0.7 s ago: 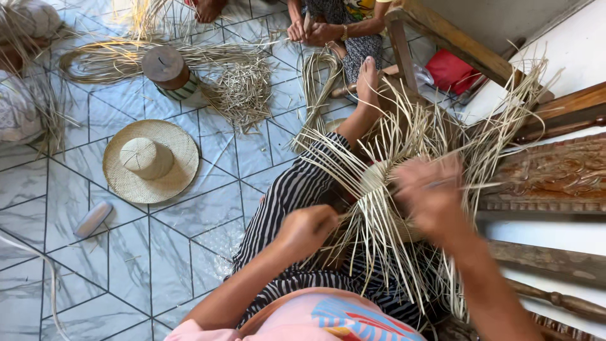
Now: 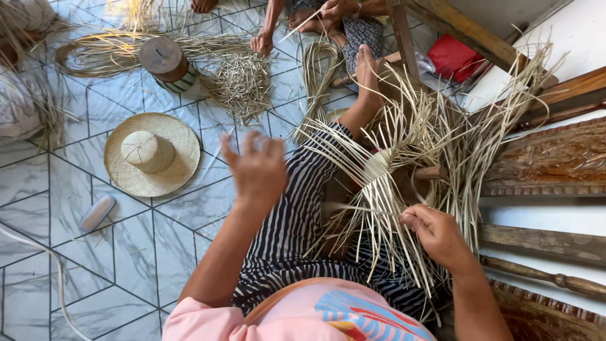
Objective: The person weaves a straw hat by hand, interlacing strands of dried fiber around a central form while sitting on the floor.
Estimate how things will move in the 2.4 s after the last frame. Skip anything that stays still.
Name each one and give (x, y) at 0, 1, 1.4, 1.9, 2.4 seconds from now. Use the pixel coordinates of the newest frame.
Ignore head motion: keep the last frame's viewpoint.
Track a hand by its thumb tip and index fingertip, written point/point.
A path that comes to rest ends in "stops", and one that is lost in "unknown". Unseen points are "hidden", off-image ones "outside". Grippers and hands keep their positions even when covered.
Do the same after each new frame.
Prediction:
single dried straw strand: hidden (398, 158) (367, 199) (410, 169) (359, 191)
left hand: (290, 148)/(288, 145) (284, 183)/(281, 187) (361, 206)/(365, 211) (325, 211)/(334, 212) (343, 196)/(346, 193)
right hand: (400, 218)/(398, 221) (550, 131)/(546, 126) (369, 207)/(366, 196) (484, 173)/(474, 170) (374, 184)/(370, 181)

